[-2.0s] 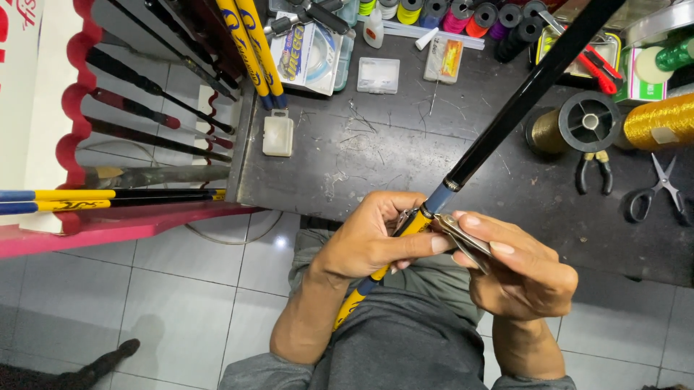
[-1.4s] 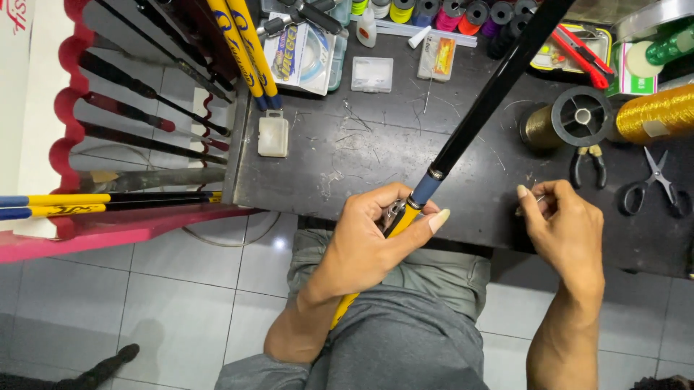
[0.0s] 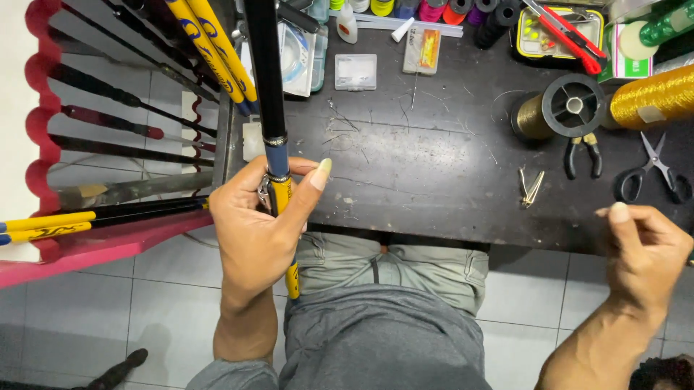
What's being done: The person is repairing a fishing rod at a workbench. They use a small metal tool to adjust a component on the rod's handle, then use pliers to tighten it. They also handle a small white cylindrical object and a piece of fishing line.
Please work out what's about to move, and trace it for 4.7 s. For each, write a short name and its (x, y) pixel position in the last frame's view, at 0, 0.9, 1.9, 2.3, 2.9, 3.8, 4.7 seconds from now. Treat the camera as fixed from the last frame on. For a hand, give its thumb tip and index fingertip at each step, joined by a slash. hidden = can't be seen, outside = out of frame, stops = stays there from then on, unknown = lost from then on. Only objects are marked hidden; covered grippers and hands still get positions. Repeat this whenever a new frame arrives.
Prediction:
yellow, blue and black fishing rod: (278, 160) (258, 164) (423, 206) (474, 199) (471, 189) (453, 183) (450, 184)
metal nail clipper: (530, 190) (530, 190) (544, 190) (564, 199) (545, 213) (508, 243) (467, 232)
left hand: (322, 170)/(317, 176) (309, 179)/(277, 152) (421, 239)/(377, 201) (477, 245)/(431, 216) (441, 218)/(444, 208) (420, 215)/(431, 211) (424, 217)/(429, 207)
right hand: (617, 205)/(605, 213) (540, 168)/(547, 160) (537, 198)/(539, 202) (555, 207)/(563, 212) (537, 231)/(546, 228) (497, 258)/(574, 223) (458, 252)/(504, 244)

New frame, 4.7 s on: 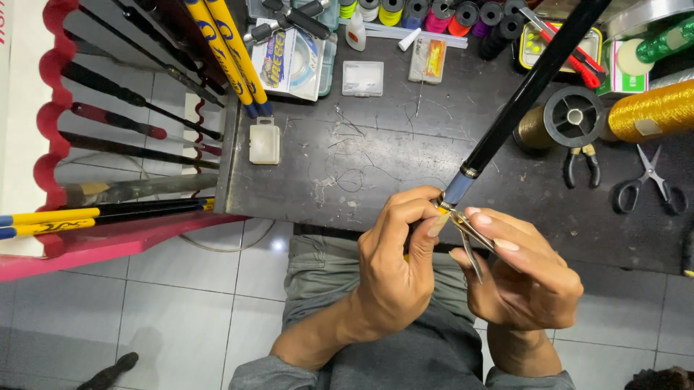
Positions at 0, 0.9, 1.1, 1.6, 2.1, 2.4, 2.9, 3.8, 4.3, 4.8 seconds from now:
yellow, blue and black fishing rod: (457, 190) (456, 188) (456, 187) (456, 185) (452, 203) (471, 230) (515, 283) (598, 177) (588, 164) (583, 165)
metal nail clipper: (471, 237) (468, 236) (468, 236) (554, 225) (544, 205) (541, 200) stops
left hand: (430, 221)/(435, 212) (431, 222)/(438, 210) (434, 221)/(439, 209) (409, 191)/(419, 196) (403, 215)/(410, 162) (457, 245)/(458, 190) (542, 299)/(534, 242) (419, 226)/(418, 212) (414, 213)/(414, 197) (420, 213)/(417, 186)
right hand: (462, 257)/(507, 249) (462, 247)/(501, 245) (463, 242)/(503, 247) (537, 236)/(586, 228) (544, 194)/(551, 198) (567, 196)/(558, 197) (692, 272)/(621, 258) outside outside outside

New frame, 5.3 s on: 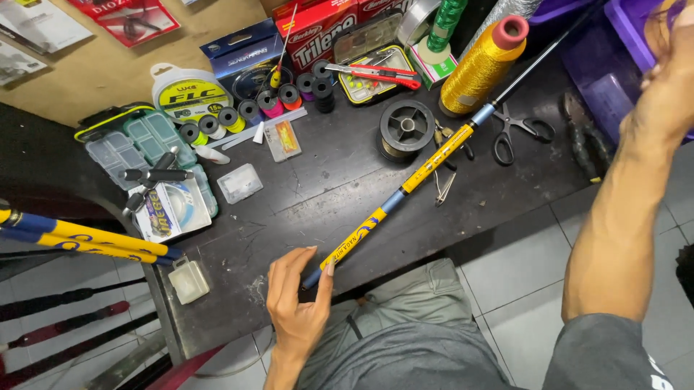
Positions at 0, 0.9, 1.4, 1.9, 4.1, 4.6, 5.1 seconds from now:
yellow, blue and black fishing rod: (450, 146) (324, 208) stops
thin dark fishing line: hidden (426, 301) (388, 280) (364, 280) (302, 157) (243, 152) (264, 117)
left hand: (327, 265)/(315, 252) (389, 328)/(407, 330) (228, 388)/(250, 376) outside outside (147, 217)/(278, 214) (210, 129)/(235, 210)
right hand: (688, 12)/outside (454, 272)/(442, 273) (532, 191)/(519, 192) (532, 154)/(522, 160) (290, 176)/(294, 168) (267, 157)/(268, 146) (280, 136)/(277, 123)

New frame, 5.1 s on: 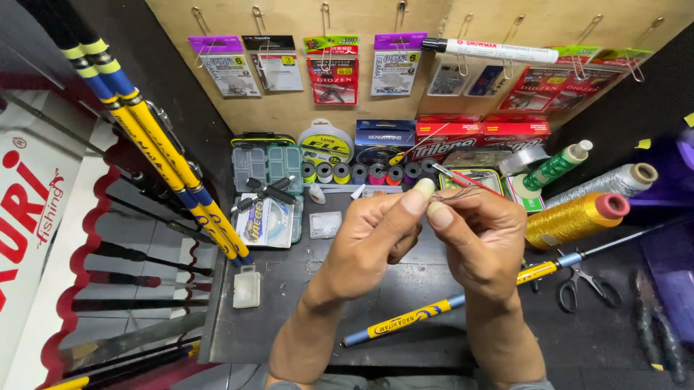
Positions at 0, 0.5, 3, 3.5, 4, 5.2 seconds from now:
thin dark fishing line: (442, 196) (413, 198) hidden (473, 228) (446, 247) hidden
left hand: (419, 193)/(401, 252) (385, 181)/(415, 225) unknown
right hand: (436, 211)/(433, 200) (468, 189)/(436, 184) (636, 139)/(619, 137) (497, 206)/(488, 209) (478, 219)/(472, 223) (585, 143)/(574, 157)

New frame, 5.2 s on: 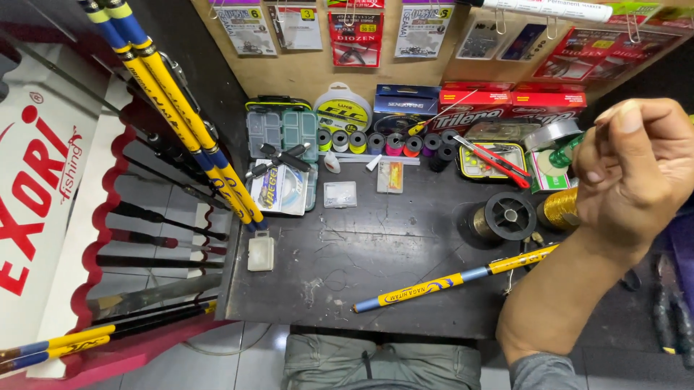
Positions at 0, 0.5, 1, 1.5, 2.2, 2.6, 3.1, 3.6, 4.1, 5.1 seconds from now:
thin dark fishing line: hidden hidden (488, 189) (484, 185) (485, 151) (473, 148) (483, 158) (474, 150) stops
right hand: (628, 111)/(613, 128) (574, 120)/(571, 133) (517, 172)/(514, 175) (501, 187)/(502, 195) (544, 153)/(509, 150) (486, 189)/(505, 136) (487, 174)/(511, 145) (514, 157)/(512, 129) (487, 162)/(507, 120) (480, 161)/(508, 125)

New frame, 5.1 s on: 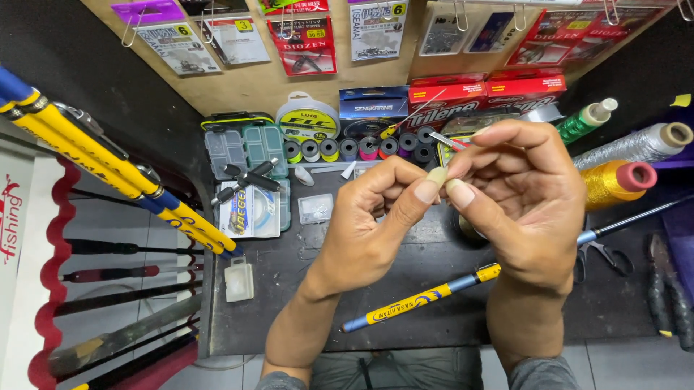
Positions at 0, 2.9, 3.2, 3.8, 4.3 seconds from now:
thin dark fishing line: (445, 180) (385, 268) (425, 253) (404, 301) (416, 297)
left hand: (431, 187)/(435, 201) (368, 255)/(348, 272) (406, 280)/(379, 296) (380, 308)/(372, 327) (253, 372)/outside

